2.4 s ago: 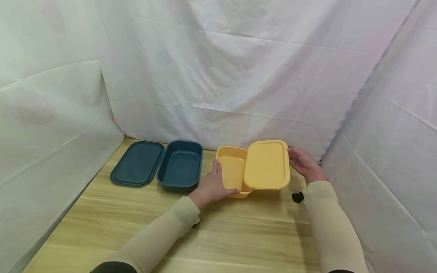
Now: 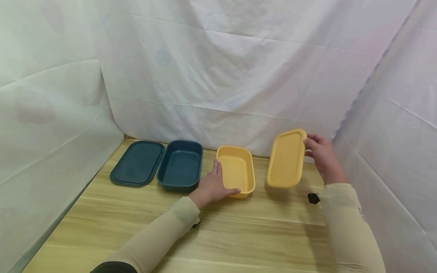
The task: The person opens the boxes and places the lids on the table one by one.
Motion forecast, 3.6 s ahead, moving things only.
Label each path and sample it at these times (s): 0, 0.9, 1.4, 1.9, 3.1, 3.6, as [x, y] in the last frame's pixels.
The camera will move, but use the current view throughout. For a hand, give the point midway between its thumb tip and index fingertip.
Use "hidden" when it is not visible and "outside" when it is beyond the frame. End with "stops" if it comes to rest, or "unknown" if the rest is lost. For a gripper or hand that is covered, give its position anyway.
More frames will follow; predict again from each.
yellow plastic lid: [286, 159] [288, 160] [295, 163] [296, 164] [288, 168] [287, 170]
right hand: [305, 138] [304, 138] [303, 138] [298, 139] [283, 144] [281, 146]

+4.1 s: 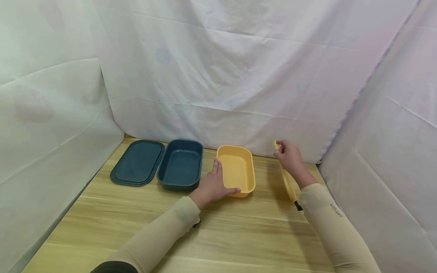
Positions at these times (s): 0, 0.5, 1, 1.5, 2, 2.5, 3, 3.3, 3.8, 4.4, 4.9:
yellow plastic lid: [285, 173] [283, 174] [280, 175] [278, 176] [277, 178] stops
right hand: [278, 147] [275, 148] [271, 150] [268, 153] [266, 155] [265, 157] [264, 159] [263, 160] [262, 161] stops

